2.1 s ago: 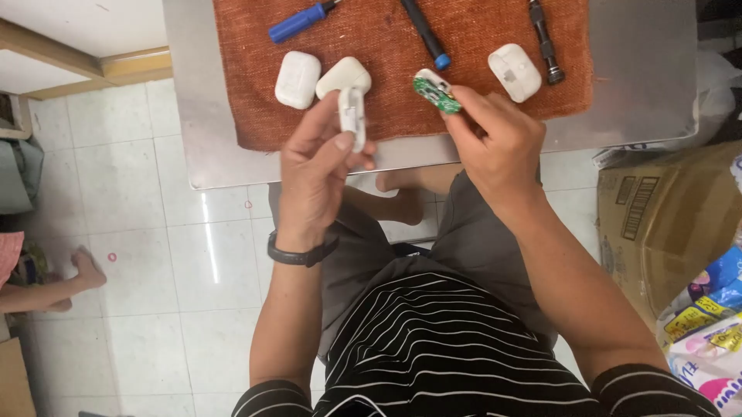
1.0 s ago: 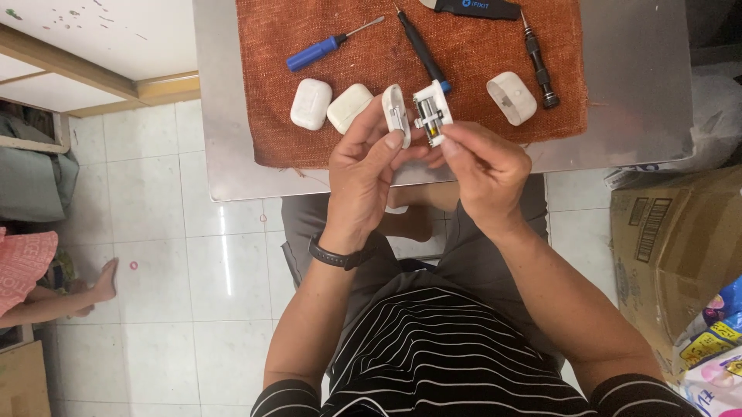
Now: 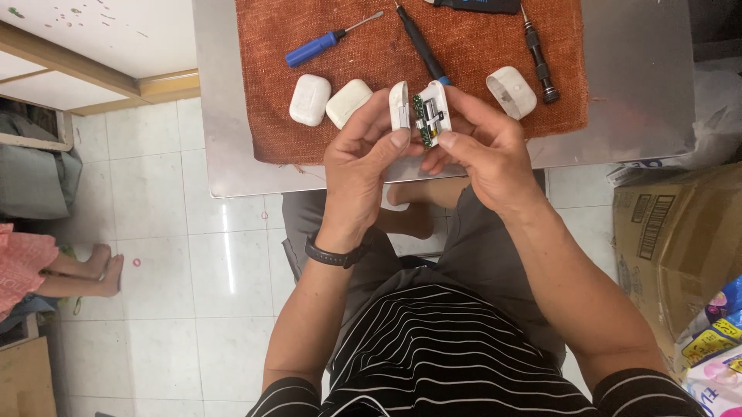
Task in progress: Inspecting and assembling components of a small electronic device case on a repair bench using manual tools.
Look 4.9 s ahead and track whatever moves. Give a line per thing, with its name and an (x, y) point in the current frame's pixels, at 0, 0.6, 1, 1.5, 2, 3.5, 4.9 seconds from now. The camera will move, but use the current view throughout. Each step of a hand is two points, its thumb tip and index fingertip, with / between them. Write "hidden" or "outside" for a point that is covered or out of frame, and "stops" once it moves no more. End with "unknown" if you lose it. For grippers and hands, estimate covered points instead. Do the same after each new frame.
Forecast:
white earbud case lid: (399, 108) (400, 109) (410, 111) (383, 111) (387, 111) (394, 93) (395, 141)
earbud case inner assembly with circuit board: (431, 114) (432, 115) (442, 118) (446, 115) (454, 115) (409, 160) (421, 146)
left hand: (405, 135)/(388, 91) (404, 133)/(391, 89) (413, 135)/(400, 91) (388, 131)/(372, 92) (393, 136)/(378, 93) (395, 116)/(377, 77) (399, 164)/(374, 119)
right hand: (442, 138)/(436, 87) (449, 132)/(435, 86) (464, 131)/(448, 136) (466, 132)/(466, 111) (462, 128)/(490, 94) (427, 153)/(409, 134) (415, 155)/(417, 142)

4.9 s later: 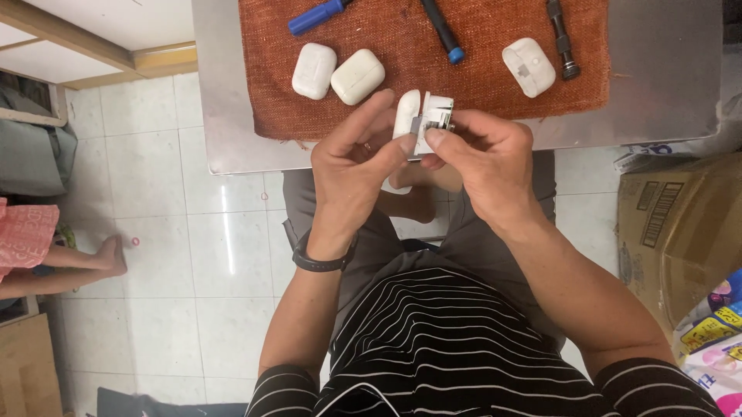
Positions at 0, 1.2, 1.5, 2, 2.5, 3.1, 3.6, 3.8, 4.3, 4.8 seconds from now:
white earbud case lid: (406, 117) (407, 124) (407, 122) (415, 120) (418, 115) (416, 127) (421, 135) (428, 138) (424, 124) (413, 120)
earbud case inner assembly with circuit board: (434, 123) (436, 129) (438, 128) (441, 129) (444, 126) (448, 130) (456, 137) (462, 140) (453, 134) (444, 128)
left hand: (410, 142)/(384, 93) (421, 147)/(404, 100) (420, 145)/(403, 103) (427, 136)/(423, 113) (429, 131)/(424, 106) (427, 144)/(418, 121) (435, 154)/(423, 127) (441, 162)/(426, 114) (438, 145)/(435, 131) (427, 138)/(419, 134)
right hand: (427, 132)/(429, 119) (426, 147)/(440, 138) (429, 147)/(443, 137) (435, 137)/(437, 135) (441, 129)/(440, 134) (443, 146)/(453, 142) (448, 153)/(463, 143) (459, 155)/(466, 139) (448, 149)/(457, 117) (433, 156)/(442, 102)

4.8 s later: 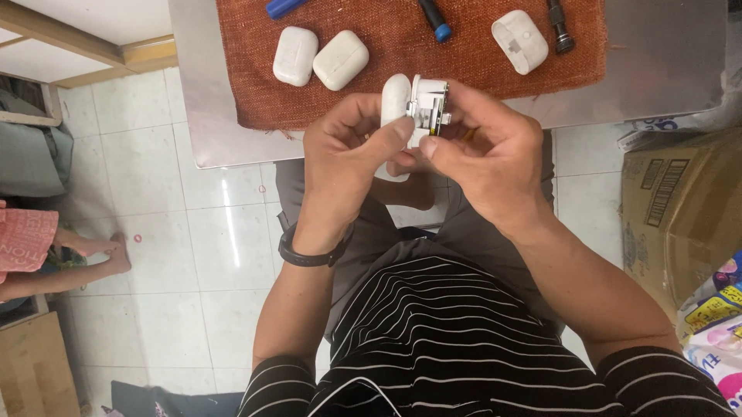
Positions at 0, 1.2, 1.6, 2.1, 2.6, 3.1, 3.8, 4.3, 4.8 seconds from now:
white earbud case lid: (395, 103) (398, 102) (404, 105) (398, 110) (403, 115) (420, 107) (407, 104) stops
earbud case inner assembly with circuit board: (429, 110) (433, 109) (437, 109) (433, 114) (435, 120) (446, 117) (431, 112) (426, 108) (428, 114)
left hand: (410, 122)/(403, 118) (416, 119)/(410, 127) (424, 119)/(402, 132) (421, 124)/(405, 141) (424, 134)/(399, 87) (425, 131)/(417, 89) (416, 117)/(403, 75) (412, 117)/(394, 73) (416, 124)/(397, 81)
right hand: (419, 141)/(426, 83) (427, 137)/(428, 90) (427, 136)/(436, 86) (430, 141)/(438, 103) (433, 147)/(450, 102) (434, 144)/(440, 92) (421, 139)/(434, 86) (430, 134)/(435, 84) (436, 128)/(433, 91)

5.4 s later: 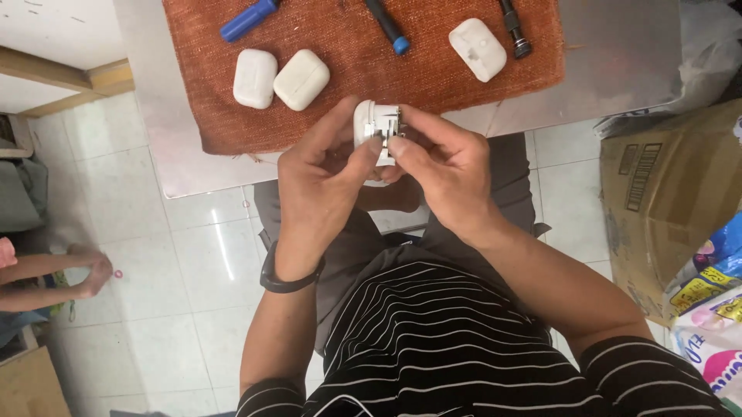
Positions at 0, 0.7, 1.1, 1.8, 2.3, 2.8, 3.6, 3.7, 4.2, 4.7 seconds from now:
white earbud case lid: (363, 124) (347, 112) (346, 96) (363, 76) (358, 86) stops
earbud case inner assembly with circuit board: (386, 131) (370, 121) (366, 104) (382, 83) stops
hollow white earbud case shell: (478, 49) (478, 49) (478, 49) (452, 58) (496, 18) outside (492, 35) (492, 35) (497, 33) (507, 27)
closed white earbud case: (255, 79) (255, 79) (255, 79) (255, 79) (255, 79) (184, 68) (206, 88) stops
closed cream earbud case: (301, 80) (301, 80) (301, 80) (301, 80) (301, 80) (301, 80) (274, 70) (267, 66) stops
left hand: (375, 141)/(355, 99) (361, 130)/(344, 87) (358, 111)/(336, 72) (371, 75)/(361, 50) (333, 107)/(320, 78) (197, 85)/(171, 54) (282, 82)/(255, 42) (275, 78)/(256, 40) (280, 78)/(266, 40) (401, 100)/(357, 55)
right hand: (392, 146)/(394, 106) (472, 100)/(484, 70) (480, 78)/(502, 33) (465, 79)/(458, 37) (511, 38)/outside (553, 13)/outside (496, 43)/(503, 20) (497, 42)/(503, 21) (502, 42)/(513, 15) (505, 41)/(514, 12)

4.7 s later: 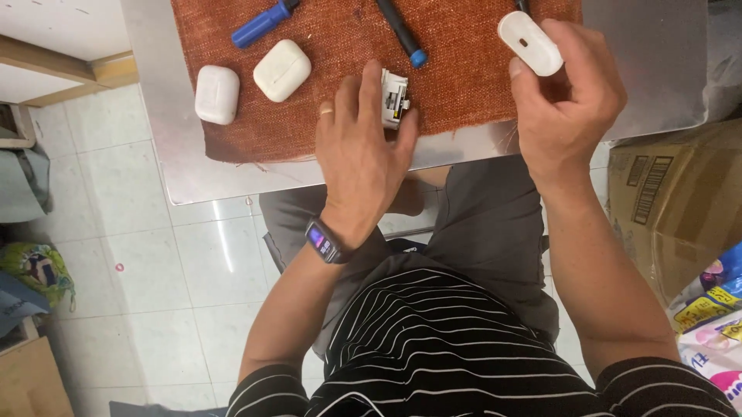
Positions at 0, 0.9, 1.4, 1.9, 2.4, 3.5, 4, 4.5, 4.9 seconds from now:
white earbud case lid: (376, 97) (386, 96) (391, 93) (373, 72) (381, 71) (370, 68) (369, 67) (368, 71) (379, 77)
earbud case inner assembly with circuit board: (394, 98) (363, 92) (368, 94) (388, 84) (389, 89) (389, 82) (389, 79) (386, 85) (396, 93)
hollow white earbud case shell: (530, 43) (531, 42) (532, 45) (527, 52) (522, 59) (456, 52) (464, 56) (460, 53) (468, 63)
left hand: (414, 111)/(371, 64) (340, 97)/(377, 67) (348, 109)/(358, 63) (393, 108)/(360, 51) (395, 107)/(375, 56) (395, 105)/(359, 50) (399, 106)/(357, 50) (397, 113)/(353, 54) (399, 119)/(366, 64)
right hand: (526, 56)/(538, 27) (522, 58)/(533, 30) (519, 63)/(549, 28) (508, 68)/(554, 27) (517, 67)/(536, 49) (465, 70)/(461, 37) (472, 63)/(467, 20) (462, 56)/(460, 25) (450, 75)/(447, 33)

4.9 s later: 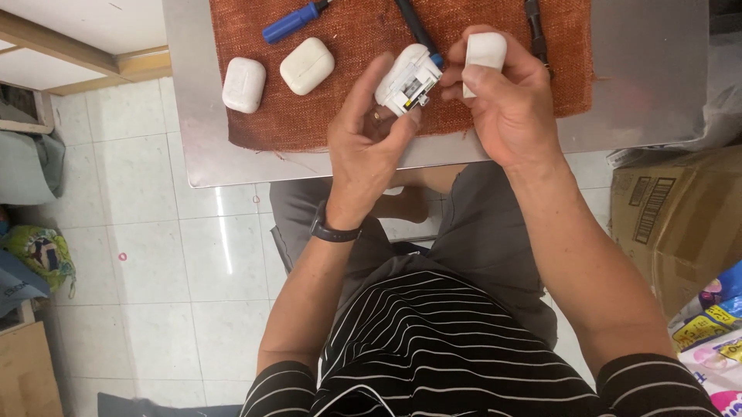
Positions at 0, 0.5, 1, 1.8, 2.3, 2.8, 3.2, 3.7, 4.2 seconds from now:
white earbud case lid: (399, 71) (398, 62) (401, 59) (405, 58) (408, 58) (399, 54) (391, 45) (408, 36) (404, 36)
earbud case inner assembly with circuit board: (414, 87) (409, 83) (413, 79) (413, 80) (415, 81) (409, 74) (405, 64) (425, 56) (420, 59)
hollow white earbud case shell: (483, 61) (473, 74) (473, 82) (483, 75) (481, 75) (487, 64) (471, 59) (458, 63) (441, 74)
left hand: (415, 112)/(388, 58) (410, 102)/(384, 40) (410, 100)/(387, 45) (414, 108)/(391, 46) (408, 101)/(392, 43) (374, 72)/(380, 46) (370, 68)/(372, 37) (389, 63)/(390, 32) (385, 64)/(384, 32)
right hand: (465, 74)/(464, 36) (458, 79)/(449, 48) (459, 86)/(446, 57) (475, 76)/(460, 46) (468, 77)/(459, 45) (502, 47)/(460, 45) (486, 62)/(468, 24) (457, 79)/(460, 50) (436, 91)/(449, 39)

